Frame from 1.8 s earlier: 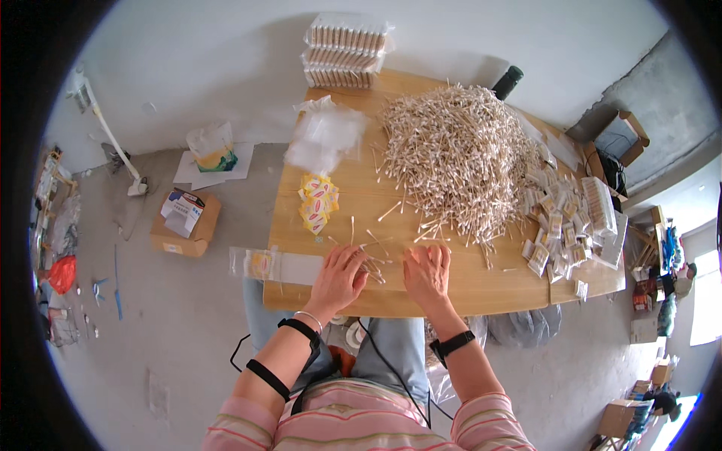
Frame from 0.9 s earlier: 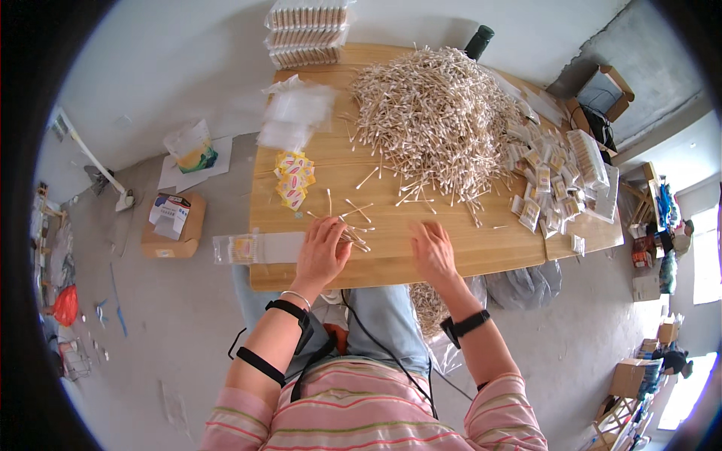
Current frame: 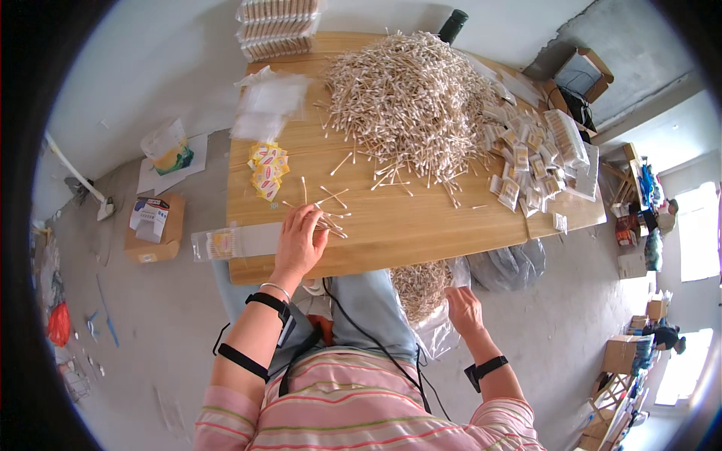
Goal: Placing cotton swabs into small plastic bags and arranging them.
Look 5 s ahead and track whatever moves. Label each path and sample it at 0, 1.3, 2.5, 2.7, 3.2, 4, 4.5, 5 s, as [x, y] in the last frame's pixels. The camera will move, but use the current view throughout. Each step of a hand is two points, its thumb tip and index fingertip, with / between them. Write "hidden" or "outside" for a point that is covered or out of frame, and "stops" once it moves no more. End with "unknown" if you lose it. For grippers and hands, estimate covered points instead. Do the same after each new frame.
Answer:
small bunch of cotton swabs: [332, 224] [332, 224] [338, 200] [339, 197] [340, 204] stops
left hand: [324, 232]/[320, 212] [322, 233]/[317, 212] [305, 218]/[309, 198] [311, 196]/[312, 187] [295, 222]/[293, 220] [309, 238]/[299, 211] [320, 239]/[315, 233] [310, 236]/[309, 228]
right hand: [447, 297]/[447, 292] [398, 302]/[395, 296] [357, 212]/[358, 206] stops

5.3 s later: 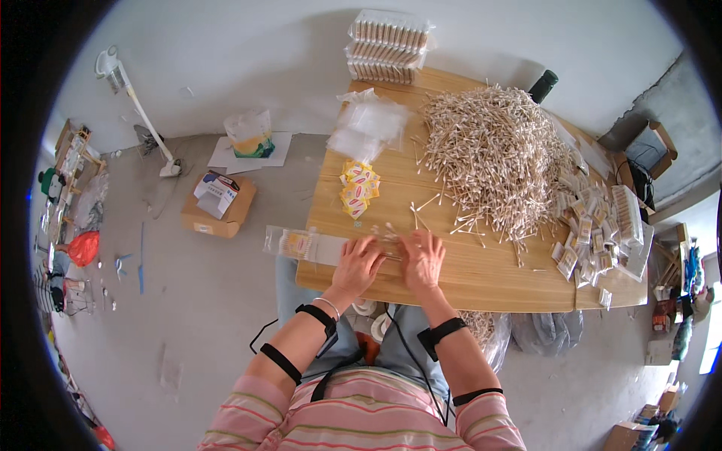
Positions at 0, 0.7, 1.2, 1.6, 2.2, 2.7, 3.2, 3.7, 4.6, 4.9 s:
left hand: [383, 261]/[383, 249] [382, 262]/[378, 233] [380, 259]/[380, 235] [383, 261]/[381, 237] [359, 248]/[358, 222] [358, 246]/[357, 222] [359, 247]/[360, 223] [359, 247]/[359, 223] [360, 245]/[361, 223] [364, 248]/[365, 225]
right hand: [407, 250]/[404, 238] [400, 249]/[406, 226] [399, 251]/[402, 237] [402, 236]/[402, 230] [375, 261]/[390, 228] [378, 271]/[393, 237] [388, 265]/[390, 250] [381, 280]/[388, 249] [382, 254]/[392, 219] [379, 258]/[390, 225]

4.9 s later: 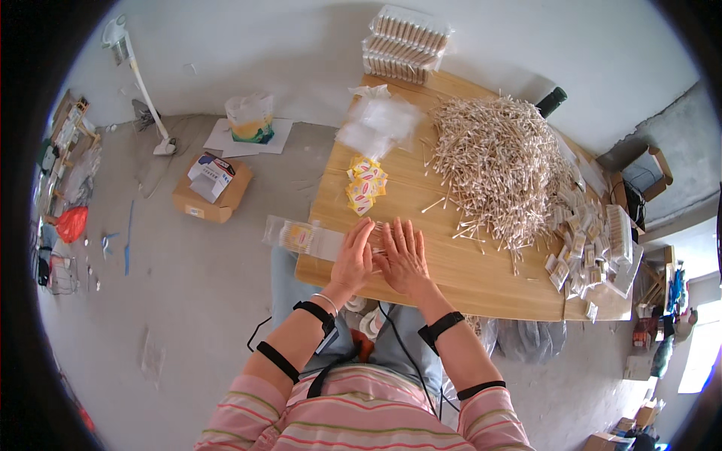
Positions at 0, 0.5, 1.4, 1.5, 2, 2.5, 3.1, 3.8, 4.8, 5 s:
left hand: [365, 245]/[369, 222] [399, 281]/[399, 238] [398, 267]/[396, 226] [398, 263]/[396, 222] [355, 246]/[352, 216] [357, 245]/[357, 219] [381, 255]/[375, 227] [391, 265]/[376, 227] [360, 243]/[357, 218] [356, 236]/[352, 213]
right hand: [378, 255]/[392, 224] [415, 250]/[428, 231] [415, 250]/[424, 233] [416, 250]/[423, 235] [405, 258]/[419, 234] [367, 269]/[381, 235] [390, 252]/[396, 227] [403, 237]/[399, 233] [397, 244]/[392, 236] [419, 239]/[420, 228]

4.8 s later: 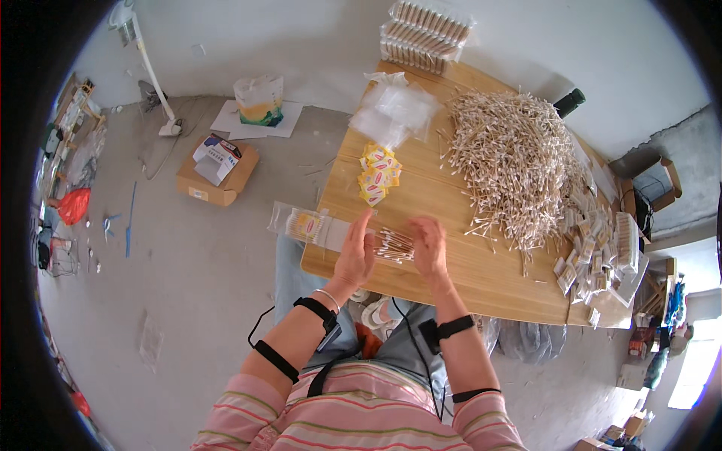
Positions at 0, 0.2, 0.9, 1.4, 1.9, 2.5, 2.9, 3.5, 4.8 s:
small bunch of cotton swabs: [394, 245] [395, 245] [384, 237] [390, 240] [380, 239] [380, 241] [390, 241] [392, 242] [385, 241]
single wooden cotton swab: hidden hidden hidden hidden hidden hidden [418, 234] [425, 256] hidden
left hand: [370, 235]/[368, 209] [366, 227]/[363, 203] [368, 231]/[367, 211] [360, 241]/[361, 214] [361, 238]/[362, 214] [363, 238]/[363, 216] [388, 262]/[373, 219] [387, 264]/[376, 222] [388, 262]/[380, 231]
right hand: [407, 237]/[403, 229] [430, 234]/[432, 222] [375, 260]/[391, 225] [392, 256]/[410, 222] [379, 242]/[377, 238] [379, 242]/[382, 238] [419, 234]/[419, 228] [425, 236]/[423, 232] [394, 242]/[394, 235]

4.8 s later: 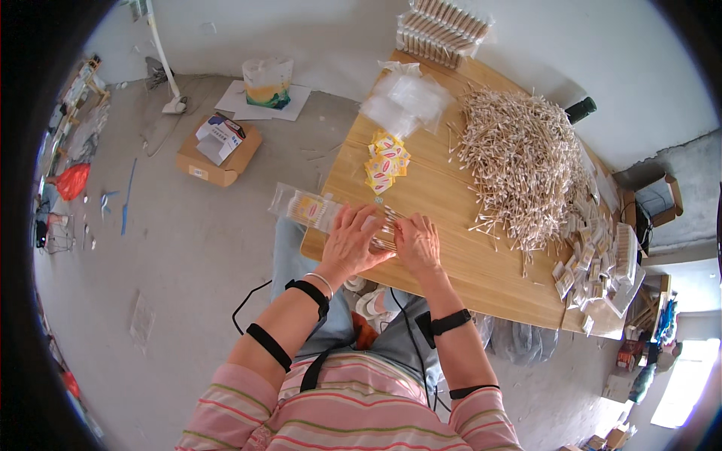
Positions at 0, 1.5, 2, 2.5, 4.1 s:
right hand: [397, 232]/[397, 225] [399, 229]/[403, 227] [405, 232]/[408, 230] [404, 237]/[407, 236] [479, 321]/[484, 322]

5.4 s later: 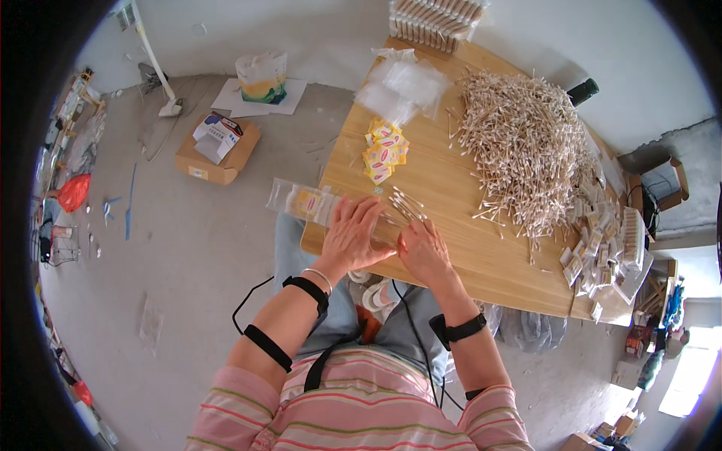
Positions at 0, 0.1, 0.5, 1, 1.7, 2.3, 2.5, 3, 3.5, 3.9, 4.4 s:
right hand: [402, 244]/[404, 240] [407, 244]/[407, 238] [413, 237]/[408, 225] [413, 229]/[410, 223] [408, 220]/[412, 218] [467, 283]/[475, 286] [485, 329]/[495, 327] [414, 232]/[415, 225] [415, 216]/[416, 210] [423, 228]/[426, 226] [482, 312]/[484, 307]

